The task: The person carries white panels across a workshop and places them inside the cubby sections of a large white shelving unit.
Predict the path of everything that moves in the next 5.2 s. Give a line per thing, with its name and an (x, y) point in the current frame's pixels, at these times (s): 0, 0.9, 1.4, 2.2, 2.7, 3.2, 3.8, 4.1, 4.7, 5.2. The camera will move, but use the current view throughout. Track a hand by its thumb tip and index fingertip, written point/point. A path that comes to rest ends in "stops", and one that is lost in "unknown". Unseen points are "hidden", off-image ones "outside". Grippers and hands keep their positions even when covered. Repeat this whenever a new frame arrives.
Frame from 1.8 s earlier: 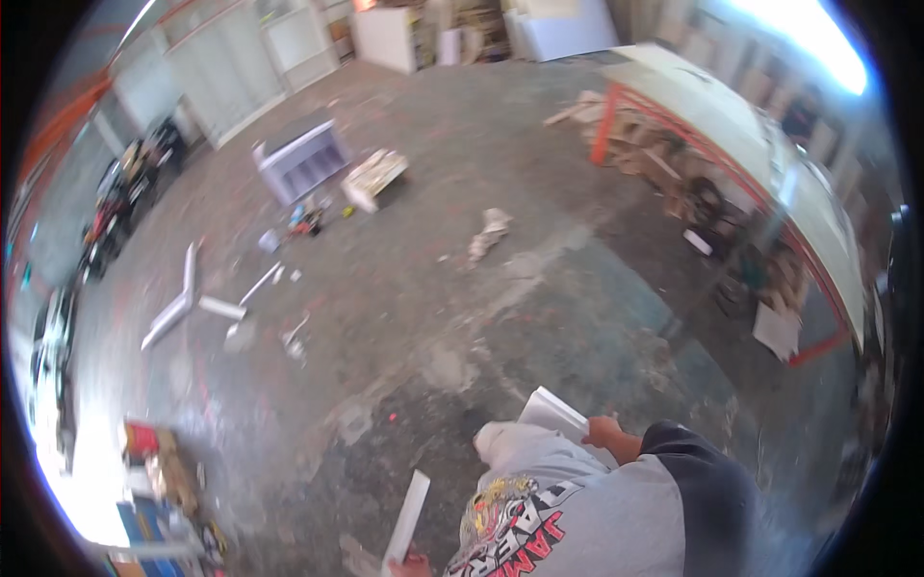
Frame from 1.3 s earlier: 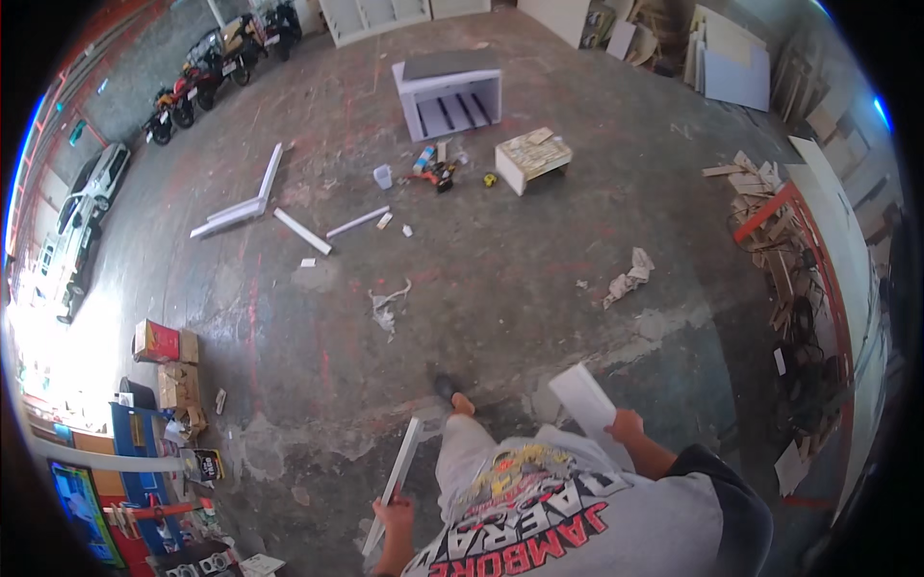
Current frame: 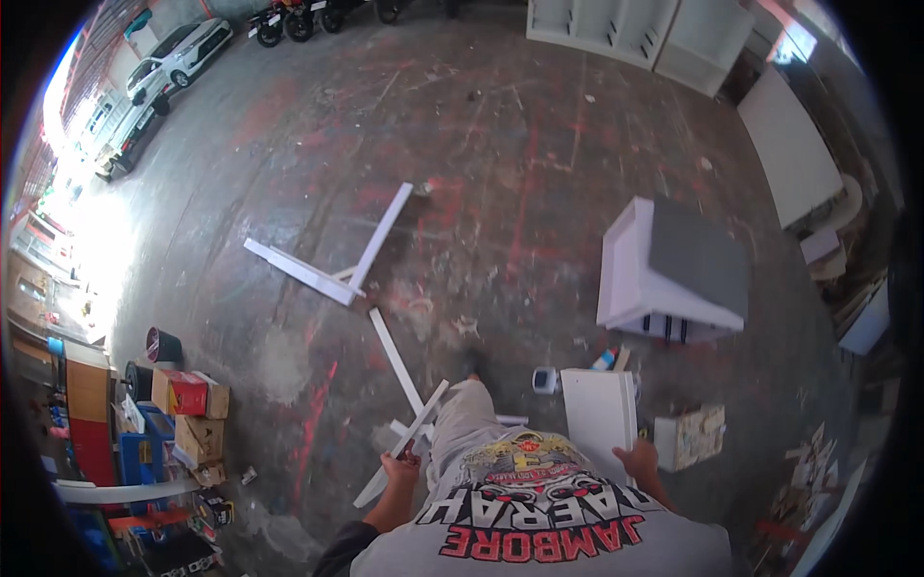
white shelf panel with notched corner: (407, 439) (421, 54) (477, 6) outside outside outside outside (592, 4) stops
white rectangular shelf panel: (609, 411) (583, 158) (583, 102) (592, 64) (616, 47) (632, 53) (646, 43) (640, 40) (640, 51) (640, 59)
white rectangular shelf panel: (596, 411) (574, 161) (576, 102) (586, 63) (610, 46) (629, 53) (643, 43) (637, 40) (636, 51) (636, 59)
left hand: (388, 450)/(404, 442) (429, 81)/(430, 85) (481, 20)/(481, 23) outside outside/(576, 2) (598, 3)/(596, 6) (599, 4)/(597, 6) (595, 10)/(594, 12) (591, 18)/(592, 21) (595, 10)/(589, 9)
right hand: (614, 452)/(632, 450) (589, 173)/(602, 174) (587, 114)/(600, 117) (587, 66)/(597, 71) (606, 47)/(615, 52) (625, 50)/(632, 56) (642, 39)/(649, 45) (638, 35)/(647, 39) (640, 41)/(650, 46) (640, 47)/(649, 53)

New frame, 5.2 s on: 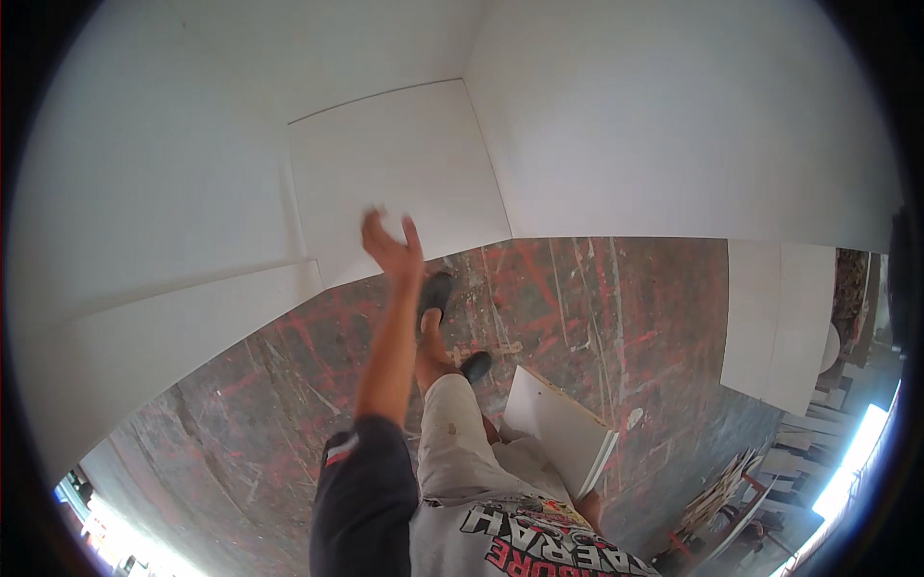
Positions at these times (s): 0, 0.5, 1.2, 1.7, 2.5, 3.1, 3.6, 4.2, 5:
white shelf panel with notched corner: (393, 173) (405, 175) (381, 194) stops
white rectangular shelf panel: (566, 431) (557, 416) (534, 349) (403, 200) (290, 177) (275, 169) (277, 169) (287, 170) (300, 197)
white rectangular shelf panel: (556, 431) (548, 430) (511, 354) (354, 239) (234, 210) (227, 195) (236, 200) (301, 267) (301, 267)
left hand: (404, 214)/(376, 210) (404, 176)/(372, 153) (362, 256)/(352, 243) (389, 447)/(389, 439) (374, 448)/(373, 442) (442, 454)/(436, 450) (495, 445)/(495, 439) (490, 429)/(492, 425) unknown
right hand: (567, 492)/(585, 485) (557, 479)/(575, 471) (582, 438)/(608, 404) (372, 158)/(415, 118) (250, 149)/(296, 121) (247, 145)/(273, 127) (262, 133)/(269, 117) (252, 112)/(268, 100) (316, 137)/(330, 131)

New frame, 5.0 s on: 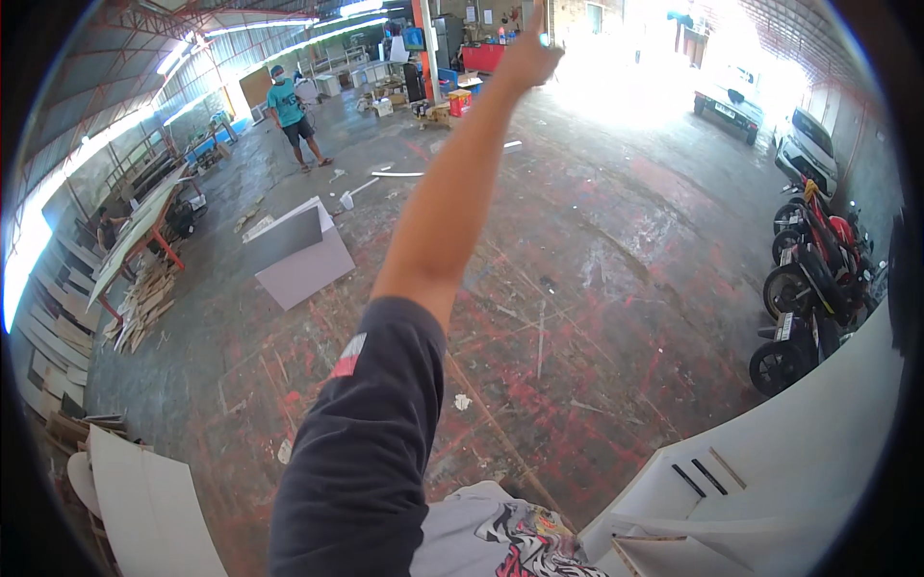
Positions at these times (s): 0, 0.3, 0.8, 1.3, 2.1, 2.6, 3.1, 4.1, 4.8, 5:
white rectangular shelf panel: (679, 558) (670, 568) outside (528, 536) outside outside outside outside outside outside
left hand: (554, 55)/(544, 18) (572, 101)/(562, 63) (479, 448)/(478, 452) (488, 473)/(489, 485) (440, 473)/(446, 474) (395, 415)/(402, 413) (424, 521)/(441, 518) outside stops
right hand: outside outside outside (510, 559)/(505, 554) outside outside outside outside stops

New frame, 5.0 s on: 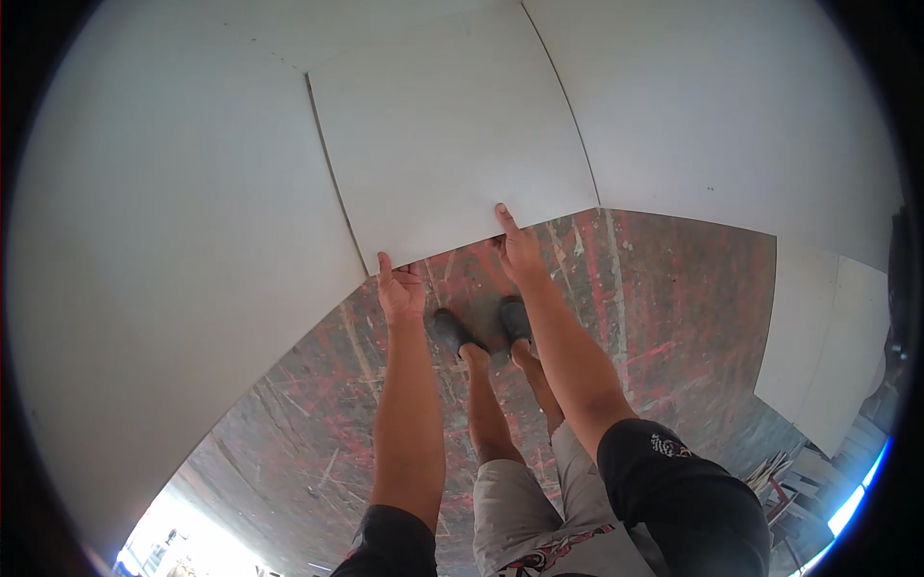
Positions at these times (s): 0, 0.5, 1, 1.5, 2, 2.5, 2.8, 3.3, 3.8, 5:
white rectangular shelf panel: (448, 133) (468, 138) (545, 363) (344, 482) (193, 423) (157, 307) (178, 273) (204, 258) (214, 256) (201, 276)
white rectangular shelf panel: (124, 403) (124, 403) (124, 403) (124, 403) (124, 403) (124, 403) (124, 403) (124, 403) hidden (110, 292)
left hand: (379, 253)/(386, 241) (436, 372)/(437, 362) (457, 476)/(452, 468) outside/(343, 565) (194, 520)/(187, 507) (135, 401)/(133, 388) (148, 362)/(148, 346) (177, 341)/(178, 327) (181, 336)/(185, 321) (280, 486)/(283, 474)
right hand: (505, 204)/(500, 205) (538, 210)/(537, 197) (555, 466)/(580, 428) (358, 525)/(359, 508) (242, 462)/(239, 458) (175, 375)/(178, 367) (183, 340)/(189, 329) (197, 329)/(204, 317) (206, 321)/(218, 311) (99, 295)/(98, 252)

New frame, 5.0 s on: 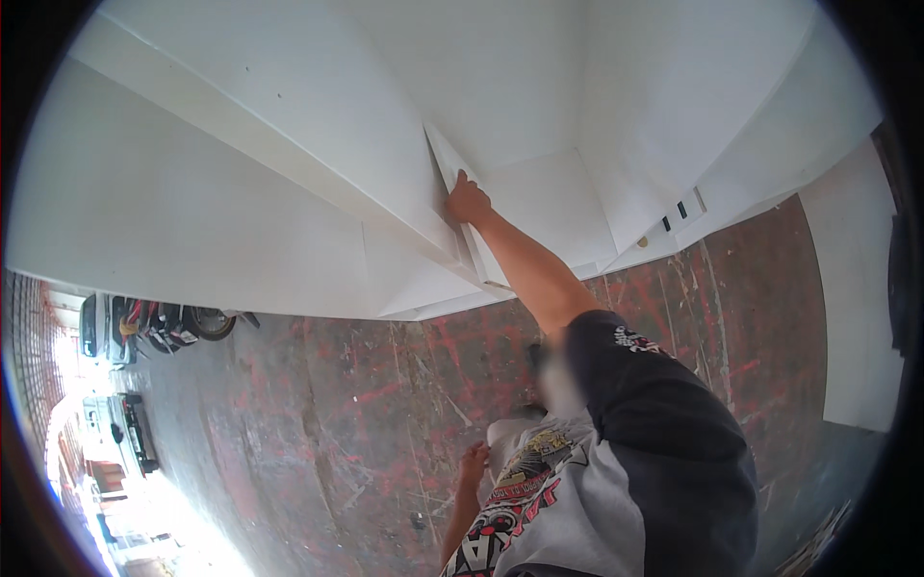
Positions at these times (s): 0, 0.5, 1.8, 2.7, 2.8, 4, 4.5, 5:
white rectangular shelf panel: (462, 202) (550, 256) (685, 191) (645, 197) (641, 199) (723, 197) (749, 300) (593, 352)
left hand: (481, 446)/(479, 441) (546, 407)/(564, 395) (667, 393)/(635, 411) (685, 400)/(647, 399) (683, 403)/(645, 402) (643, 380)/(621, 384) (609, 452)/(605, 451) (617, 517)/(617, 516)
right hand: (455, 197)/(466, 173) (566, 264)/(575, 240) (704, 234)/(697, 231) (673, 235)/(667, 230) (669, 237)/(662, 233) (760, 235)/(756, 226) (768, 286)/(769, 272) (638, 350)/(634, 333)

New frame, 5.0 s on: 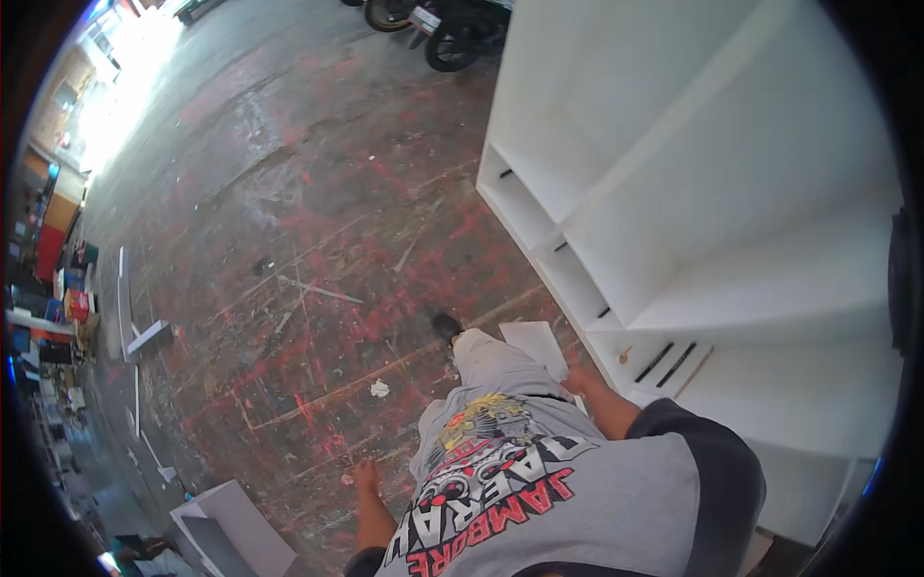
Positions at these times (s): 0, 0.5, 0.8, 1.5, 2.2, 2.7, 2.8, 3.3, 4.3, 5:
white rectangular shelf panel: (537, 348) (439, 241) (375, 243) (306, 311) (183, 316) (170, 358) (167, 349) (114, 364) (89, 388) (78, 417)
left hand: (376, 459)/(375, 459) (423, 466)/(428, 465) (438, 462)/(443, 462) (305, 486)/(311, 487) (227, 468)/(234, 469) (218, 489)/(225, 491) (206, 485)/(212, 488) (153, 455)/(157, 455) (115, 454)/(117, 453) (93, 487)/(96, 490)
right hand: (561, 384)/(571, 375) (457, 252)/(456, 240) (401, 242)/(396, 230) (339, 316)/(330, 314) (195, 319)/(197, 308) (174, 355)/(176, 346) (173, 351)/(175, 346) (111, 359)/(113, 350) (86, 382)/(87, 378) (77, 414)/(77, 409)

